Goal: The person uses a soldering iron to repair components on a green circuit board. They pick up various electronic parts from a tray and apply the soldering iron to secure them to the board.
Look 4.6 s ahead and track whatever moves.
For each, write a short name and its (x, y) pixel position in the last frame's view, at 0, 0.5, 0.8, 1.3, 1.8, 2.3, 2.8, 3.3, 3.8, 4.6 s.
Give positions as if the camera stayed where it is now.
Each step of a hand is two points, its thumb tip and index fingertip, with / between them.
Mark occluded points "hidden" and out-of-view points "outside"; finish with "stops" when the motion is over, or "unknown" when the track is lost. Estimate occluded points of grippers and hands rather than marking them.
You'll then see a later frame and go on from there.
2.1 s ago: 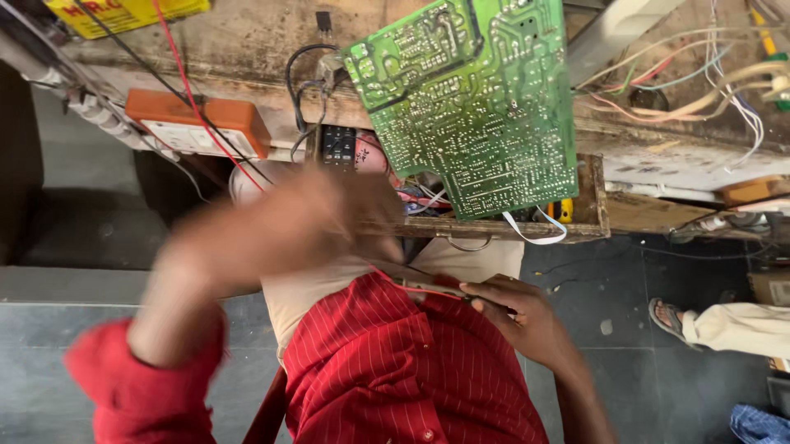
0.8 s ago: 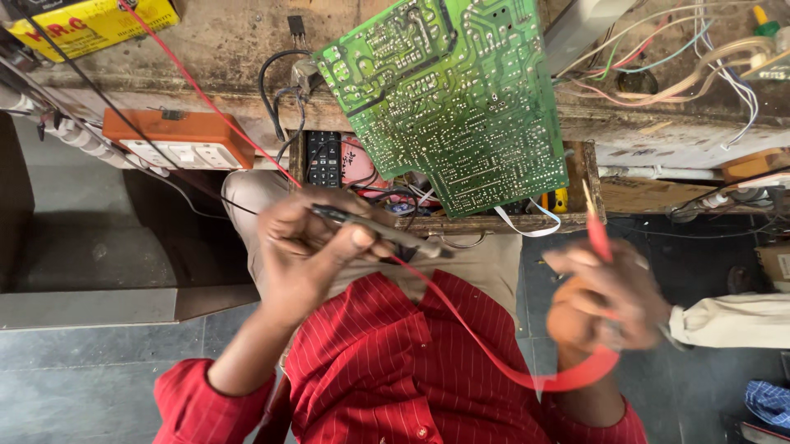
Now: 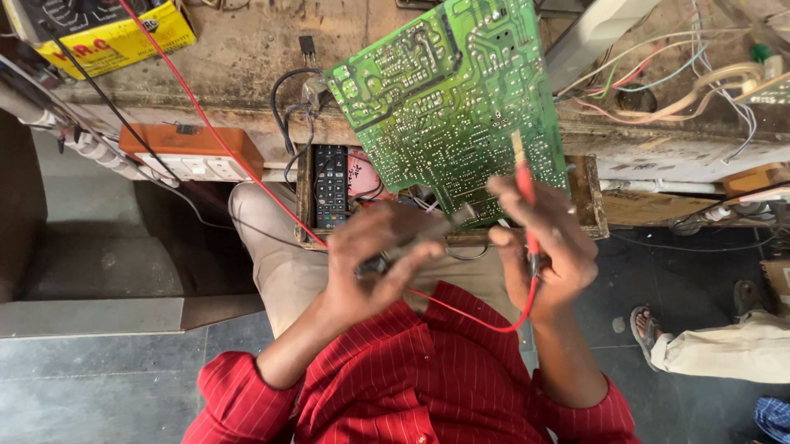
red multimeter probe: (527, 191) (504, 190) (499, 187) (480, 173) (479, 172) (476, 172) (472, 173) (472, 171) (469, 172) (475, 180)
grey and black multimeter probe: (417, 241) (398, 175) (396, 171) (395, 168) (391, 168) (390, 169) (389, 165) (385, 160) (384, 152) (388, 160)
left hand: (435, 244)/(435, 221) (414, 175)/(405, 152) (411, 171)/(402, 149) (410, 166)/(405, 143) (407, 171)/(398, 148) (405, 172)/(397, 146) (407, 164)/(399, 143) (403, 157)/(397, 133) (400, 151)/(395, 132) (406, 159)/(402, 134)
right hand: (497, 226)/(506, 199) (495, 197)/(506, 173) (488, 192)/(498, 169) (472, 175)/(477, 152) (475, 172)/(475, 157) (470, 171)/(472, 157) (468, 174)/(467, 152) (466, 170)/(466, 148) (463, 169)/(461, 151) (466, 177)/(469, 155)

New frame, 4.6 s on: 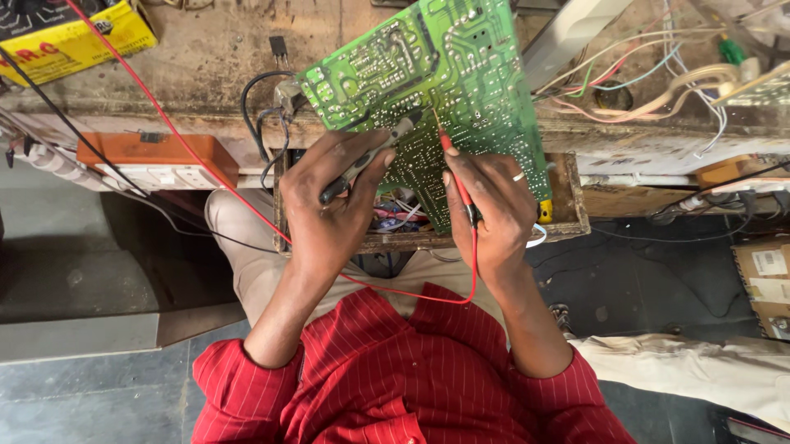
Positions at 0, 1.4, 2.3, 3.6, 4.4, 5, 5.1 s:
red multimeter probe: (458, 175) (463, 302) (468, 295) stops
grey and black multimeter probe: (369, 157) (325, 234) (332, 230) (324, 242) (318, 245) stops
left hand: (387, 155)/(383, 130) (340, 226)/(336, 214) (348, 222)/(343, 211) (347, 229)/(337, 221) (333, 229)/(328, 238) stops
right hand: (449, 172)/(452, 151) (450, 298)/(445, 282) (453, 289)/(448, 275) stops

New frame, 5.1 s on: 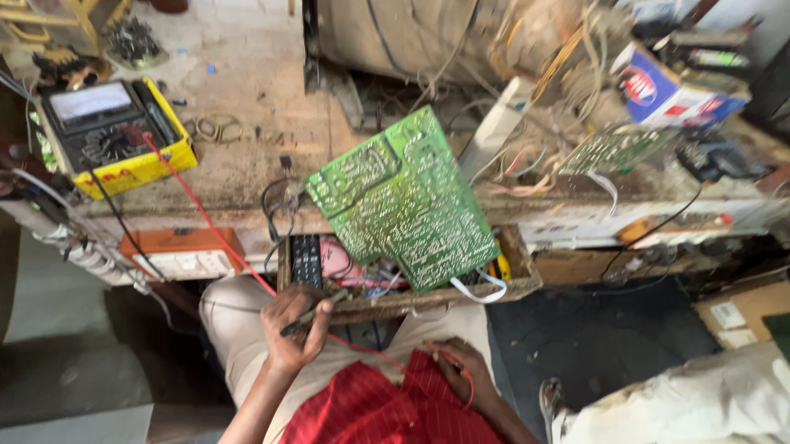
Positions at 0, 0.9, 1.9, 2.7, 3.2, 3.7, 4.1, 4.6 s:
red multimeter probe: (451, 360) (449, 360) (449, 366) (440, 356) (465, 369) (442, 359) (457, 362) (447, 355)
grey and black multimeter probe: (314, 313) (313, 315) (266, 372) (439, 372) (463, 348) outside (330, 367) (397, 367)
left hand: (327, 298)/(322, 303) (329, 300)/(319, 310) (268, 358)/(282, 329) (279, 362)/(285, 346) (296, 343)/(298, 333) (203, 421)/(235, 386) (336, 366)/(361, 359) (412, 372)/(402, 367)

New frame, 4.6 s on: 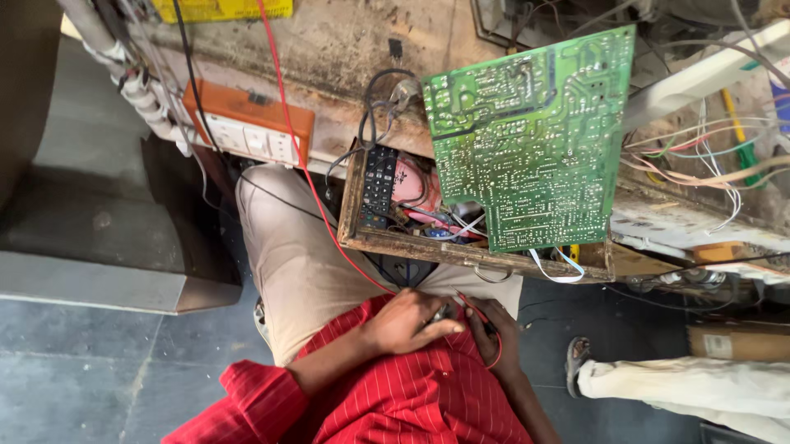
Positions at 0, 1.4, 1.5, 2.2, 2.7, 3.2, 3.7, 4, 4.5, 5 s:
red multimeter probe: (478, 316) (494, 310) (503, 320) (501, 316) (501, 316) (501, 316) (501, 316) (501, 316) (464, 295) (464, 295)
grey and black multimeter probe: (439, 316) (432, 287) (421, 284) (431, 291) stops
left hand: (457, 329)/(442, 315) (437, 303)/(424, 289) (433, 301)/(420, 287) (429, 293)/(435, 276) (432, 287)/(435, 273) (437, 285)/(437, 275) (433, 286)/(434, 276) (433, 285)/(433, 277) (429, 290)/(433, 281) (435, 294)/(442, 284)
right hand: (469, 311)/(467, 298) (498, 324)/(496, 304) (509, 326)/(510, 305) (724, 279)/(727, 281) (650, 310)/(651, 318) (463, 344)/(461, 340) (468, 347)/(470, 335) (508, 318)/(505, 311) (485, 303)/(486, 292) (487, 301)/(487, 289)

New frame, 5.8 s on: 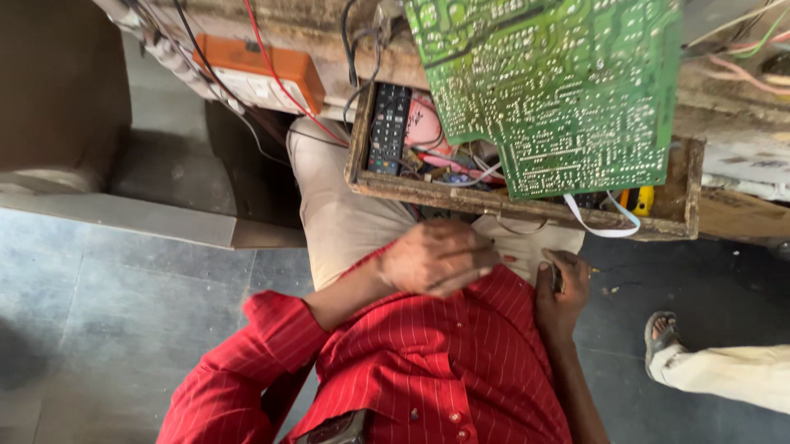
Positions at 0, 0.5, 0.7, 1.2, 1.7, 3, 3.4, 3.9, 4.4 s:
large green circuit board: (549, 74) (549, 74) (549, 74) (549, 74) (549, 74) (564, 99) (541, 99) (512, 125) (559, 135)
wooden drawer of tools: (525, 166) (525, 166) (525, 166) (525, 166) (525, 166) (525, 166) (518, 186) (516, 226) (521, 227)
left hand: (475, 273)/(484, 259) (448, 214)/(453, 192) (450, 211)/(454, 192) (445, 211)/(449, 190) (435, 194)/(436, 189) (445, 112)/(460, 95) (441, 91)/(453, 79) (430, 98)/(412, 115) (438, 98)/(424, 106)
right hand: (542, 266)/(544, 253) (537, 271)/(539, 259) (537, 270)/(538, 258) (536, 271)/(537, 257) (544, 275)/(543, 266) (515, 240)/(523, 217) (508, 243)/(511, 224) (497, 325)/(502, 317) (478, 294)/(482, 277)

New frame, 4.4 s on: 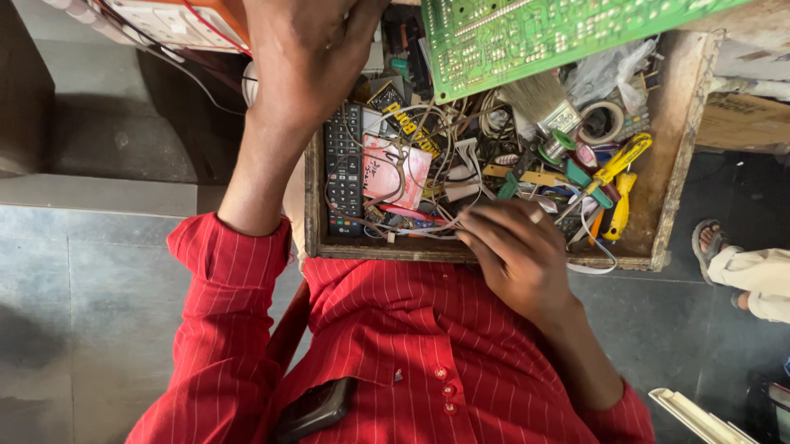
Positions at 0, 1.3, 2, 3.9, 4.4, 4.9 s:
large green circuit board: (543, 22) (531, 38) (511, 40) (511, 2) stops
small white packet with black chip: hidden (498, 195) (580, 201) (511, 155) (476, 145) (504, 125)
left hand: outside/(360, 2) (420, 30)/(419, 14) (411, 56)/(423, 38) (500, 153)/(490, 136) (463, 155)/(452, 130) (489, 140)/(479, 109)
right hand: (459, 234)/(461, 215) (488, 237)/(491, 219) (575, 232)/(593, 239) unknown

